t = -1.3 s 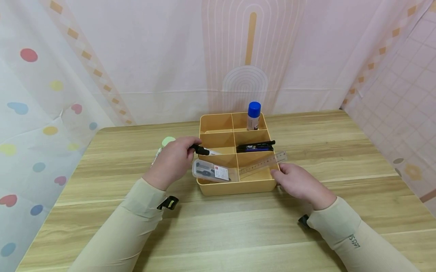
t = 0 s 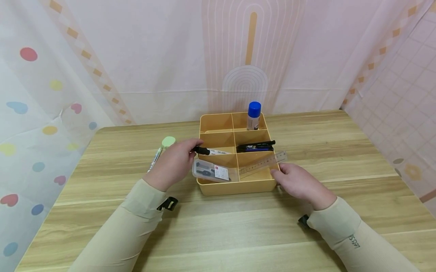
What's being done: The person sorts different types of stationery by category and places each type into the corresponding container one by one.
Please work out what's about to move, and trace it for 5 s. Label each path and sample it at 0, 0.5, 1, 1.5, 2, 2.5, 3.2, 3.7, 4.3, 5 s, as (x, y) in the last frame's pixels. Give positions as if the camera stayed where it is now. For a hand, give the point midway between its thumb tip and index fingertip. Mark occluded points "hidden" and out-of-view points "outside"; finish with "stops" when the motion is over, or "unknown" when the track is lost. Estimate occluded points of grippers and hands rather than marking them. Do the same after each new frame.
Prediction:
green and white pen: (155, 159) (155, 159) (155, 159) (155, 159) (154, 161) (154, 163) (154, 163) (153, 164) (146, 153) (159, 141)
left hand: (191, 148) (175, 146) (153, 157) (142, 169) (140, 173) (139, 175) (137, 179) (136, 184) (132, 173) (142, 159)

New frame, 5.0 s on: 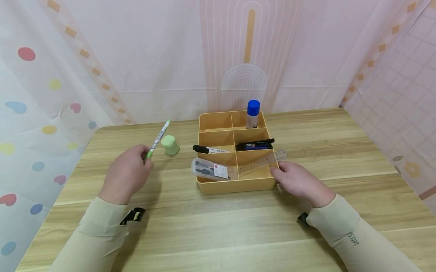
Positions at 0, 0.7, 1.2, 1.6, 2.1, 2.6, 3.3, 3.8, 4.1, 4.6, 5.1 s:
green and white pen: (158, 140) (179, 135) (193, 138) (197, 142) (203, 145) (207, 147) (209, 147) stops
left hand: (142, 158) (159, 150) (169, 147) (174, 146) (178, 146) (181, 145) (185, 145) (188, 146) (189, 147) (188, 145) (178, 141)

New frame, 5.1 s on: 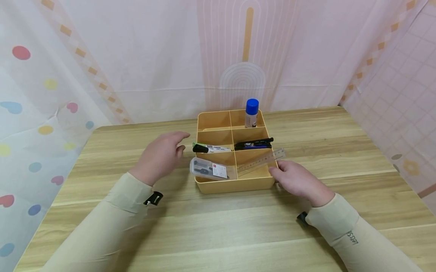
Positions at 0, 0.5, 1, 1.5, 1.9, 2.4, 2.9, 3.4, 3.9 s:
light green pencil sharpener: (168, 141) (168, 141) (168, 141) (172, 144) (173, 144) (173, 144) (176, 137) (179, 130) (187, 124)
left hand: (177, 140) (169, 138) (164, 138) (165, 139) (165, 140) (164, 140) (167, 131) (171, 126) (178, 119)

